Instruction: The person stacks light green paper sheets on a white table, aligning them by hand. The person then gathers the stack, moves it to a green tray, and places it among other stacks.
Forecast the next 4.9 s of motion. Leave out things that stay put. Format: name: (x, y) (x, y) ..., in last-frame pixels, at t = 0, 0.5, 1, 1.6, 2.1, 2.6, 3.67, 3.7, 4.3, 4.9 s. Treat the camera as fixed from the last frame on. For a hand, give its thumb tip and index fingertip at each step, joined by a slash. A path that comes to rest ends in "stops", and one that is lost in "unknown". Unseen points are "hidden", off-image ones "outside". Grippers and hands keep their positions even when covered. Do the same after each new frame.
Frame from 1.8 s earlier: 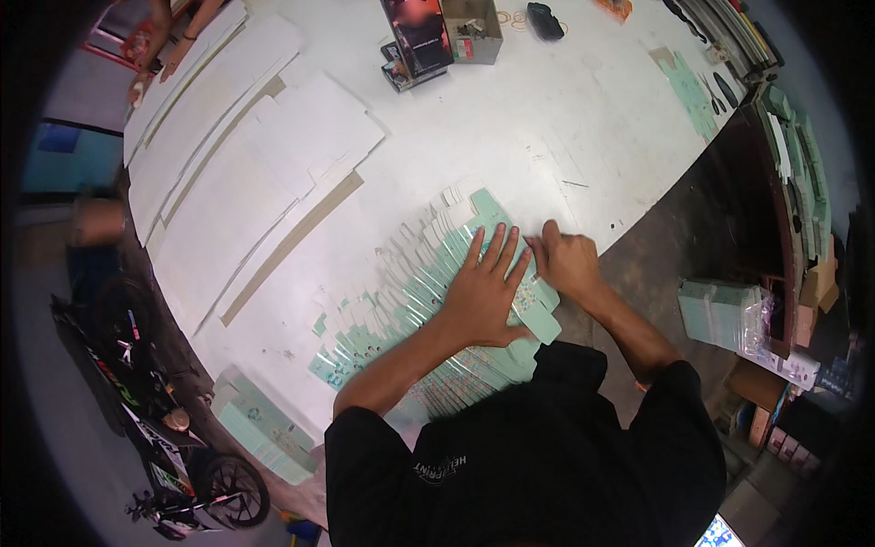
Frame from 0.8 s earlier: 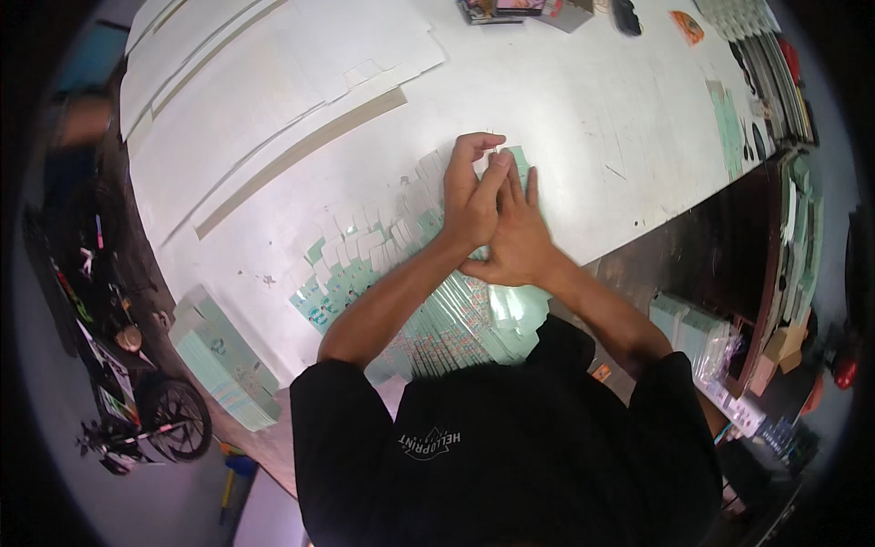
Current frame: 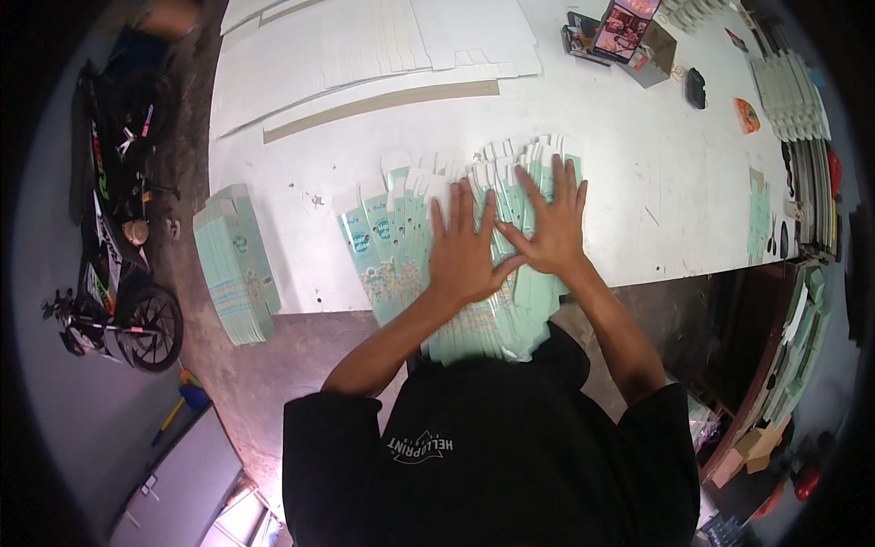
stack of light green carton sheets: (465, 253) (471, 251) (460, 246) (536, 222) (522, 193) (542, 222) (541, 226) (544, 227) (516, 217) (523, 212)
left hand: (535, 249)/(500, 181) (443, 235)/(392, 193) (362, 250)/(325, 256) (552, 255)/(505, 194) (512, 238)/(525, 175) (526, 258)/(544, 208) (499, 107)/(520, 172) (501, 108)/(521, 173) (519, 120)/(506, 147) (397, 116)/(447, 134)
right hand: (504, 225)/(523, 170) (488, 209)/(513, 156) (481, 210)/(507, 157) (617, 213)/(594, 171) (604, 231)/(614, 205) (570, 225)/(579, 172) (465, 291)/(462, 215) (463, 292)/(461, 216) (574, 149)/(565, 143) (618, 157)/(584, 156)

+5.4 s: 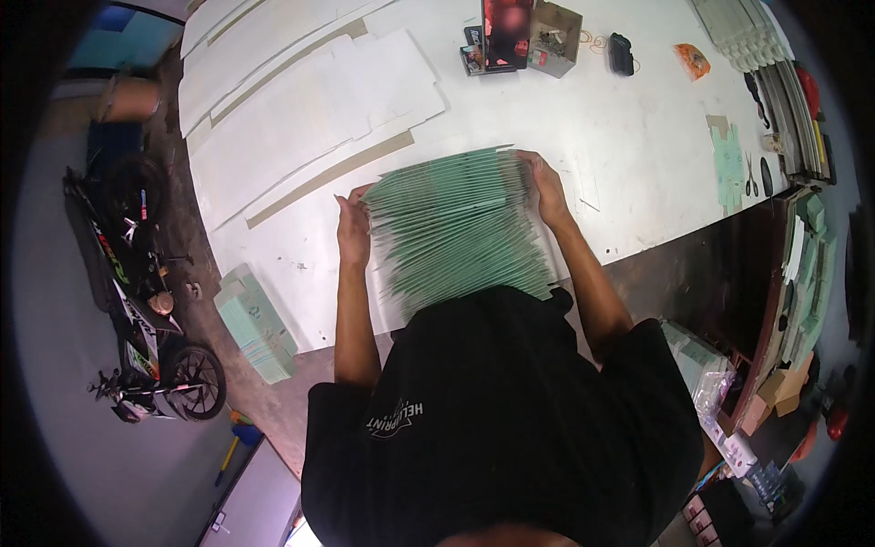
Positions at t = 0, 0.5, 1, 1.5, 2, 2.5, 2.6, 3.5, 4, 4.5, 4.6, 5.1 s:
stack of light green carton sheets: (454, 226) (458, 244) (455, 229) (469, 260) (469, 261) (461, 238) (462, 238) (456, 241) (476, 285) (475, 253) (471, 245) (465, 253)
left hand: (338, 196)/(377, 185) (345, 236)/(381, 215) (339, 205)/(377, 183) (369, 275)/(396, 239) (359, 281)/(385, 240) (351, 245)/(372, 211) (349, 242)/(370, 207) (382, 191)/(385, 184) (431, 329)/(428, 261) (445, 283)/(429, 249) (444, 274)/(426, 242) (454, 291)/(448, 231)
right hand: (527, 162)/(507, 152) (538, 200)/(518, 179) (534, 178)/(510, 156) (553, 239)/(530, 202) (554, 260)/(543, 206) (558, 226)/(534, 182) (559, 218)/(532, 180) (495, 162)/(489, 173) (531, 316)/(506, 244) (503, 274)/(501, 221) (497, 260)/(495, 213) (502, 275)/(487, 221)

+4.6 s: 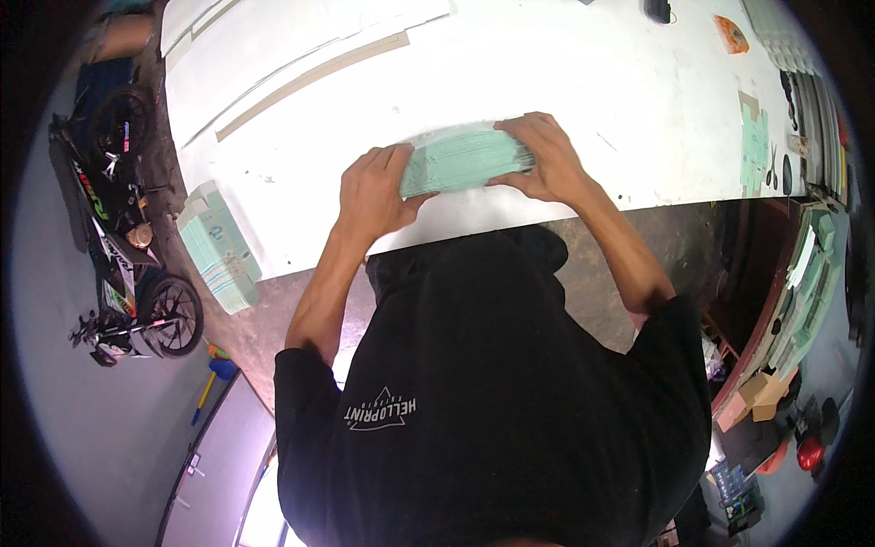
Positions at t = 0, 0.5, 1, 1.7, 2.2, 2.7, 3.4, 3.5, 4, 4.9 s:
stack of light green carton sheets: (465, 160) (457, 169) (450, 155) (448, 156) (513, 165) (476, 166) (381, 171) (381, 171) (504, 173) (535, 178)
left hand: (430, 192)/(412, 151) (440, 214)/(440, 141) (442, 202)/(427, 129) (446, 195)/(434, 142) (490, 225)/(451, 171) (483, 223)/(443, 172) (428, 237)/(426, 176) (428, 239)/(427, 178) (488, 237)/(448, 180) (511, 248)/(475, 174)
right hand: (495, 182)/(499, 127) (498, 201)/(488, 135) (475, 197)/(455, 124) (492, 217)/(516, 132) (536, 214)/(532, 164) (492, 209)/(495, 123) (410, 311)/(479, 172) (409, 310)/(479, 171) (496, 236)/(482, 152) (512, 234)/(511, 157)

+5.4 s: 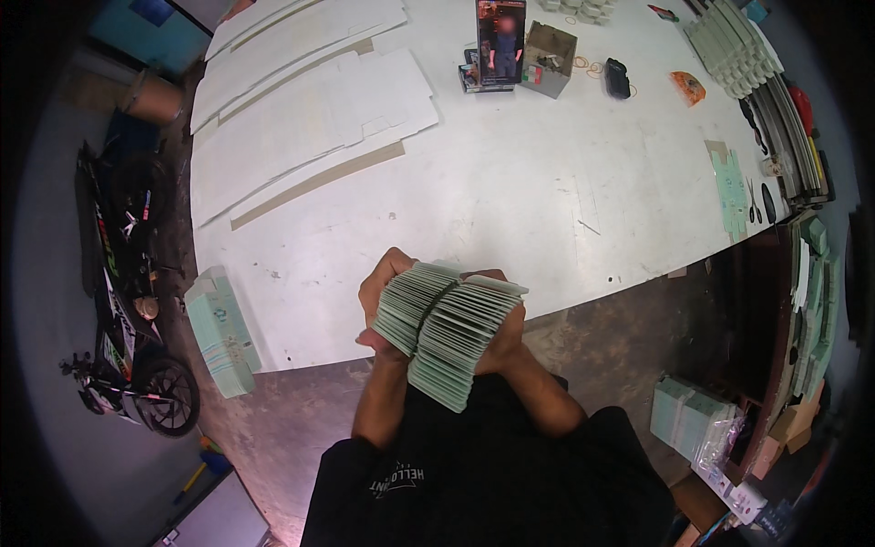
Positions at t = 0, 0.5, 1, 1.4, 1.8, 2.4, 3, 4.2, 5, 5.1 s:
stack of light green carton sheets: (444, 325) (482, 304) (560, 307) (531, 277) (498, 258) (486, 227) (436, 253) (423, 272) (432, 286) (440, 284)
left hand: (351, 343)/(418, 278) (436, 343)/(436, 269) (554, 372)/(496, 281) (488, 323)/(451, 276) (481, 326)/(447, 262) (476, 296)/(428, 245) (433, 297)/(406, 229) (391, 319)/(343, 256) (411, 344)/(346, 256) (410, 349)/(349, 259)
right hand: (431, 338)/(463, 280) (458, 325)/(477, 269) (564, 301)/(537, 265) (495, 346)/(498, 280) (479, 323)/(481, 252) (503, 281)/(490, 247) (449, 310)/(453, 210) (479, 304)/(482, 221) (498, 324)/(511, 218) (496, 328)/(508, 222)

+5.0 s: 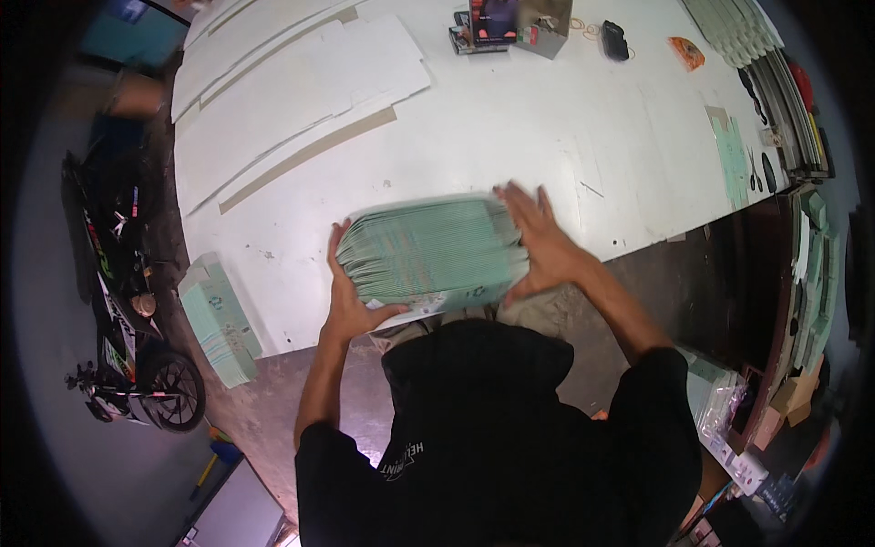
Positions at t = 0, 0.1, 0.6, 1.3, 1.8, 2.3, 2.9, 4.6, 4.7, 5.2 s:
stack of light green carton sheets: (432, 254) (440, 252) (433, 244) (444, 228) (431, 239) (430, 235) (431, 224) (437, 239) (436, 241) (436, 225)
left hand: (414, 316)/(341, 229) (413, 321)/(343, 232) (392, 286)/(344, 238) (416, 320)/(343, 224) (406, 306)/(342, 230) (400, 291)/(341, 216) (402, 289)/(360, 207) (429, 267)/(408, 208) (430, 268)/(411, 206) (424, 274)/(405, 203)
right hand: (502, 290)/(511, 180) (500, 295)/(508, 184) (495, 251)/(502, 185) (497, 265)/(518, 155) (498, 285)/(511, 175) (490, 247)/(502, 163) (497, 272)/(503, 165) (480, 250)/(487, 196) (479, 250)/(485, 197) (452, 285)/(459, 195)

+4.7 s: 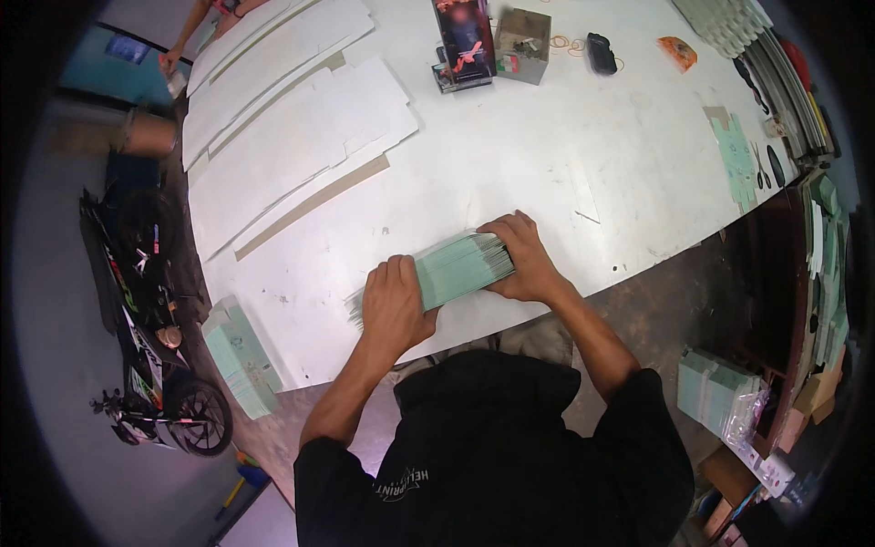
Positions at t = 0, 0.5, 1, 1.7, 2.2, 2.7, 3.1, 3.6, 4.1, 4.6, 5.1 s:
stack of light green carton sheets: (436, 276) (436, 260) (442, 253) (444, 254) (440, 258) (446, 265) (459, 302) (442, 293) (406, 275) (398, 257) (426, 254)
orange rubber band: (571, 45) (571, 45) (571, 45) (572, 47) (571, 109) (550, 267) (489, 286) (453, 338) (404, 302) hidden hidden
left hand: (433, 301)/(410, 245) (428, 307)/(405, 242) (431, 300)/(408, 239) (439, 297)/(421, 240) (446, 287)/(428, 243) (440, 313)/(401, 267) (452, 343)/(418, 295) (444, 341)/(403, 293) (419, 317)/(395, 271) (402, 292)/(388, 244) (430, 283)/(409, 216)
right hand: (480, 282)/(480, 231) (450, 320)/(450, 235) (557, 88)/(565, 82) (558, 43)/(565, 42) (558, 179)/(551, 168) (547, 298)/(544, 232) (516, 328)/(478, 230) (471, 351)/(453, 254) (466, 350)/(453, 266) (472, 328)/(468, 257) (554, 256)/(558, 223)

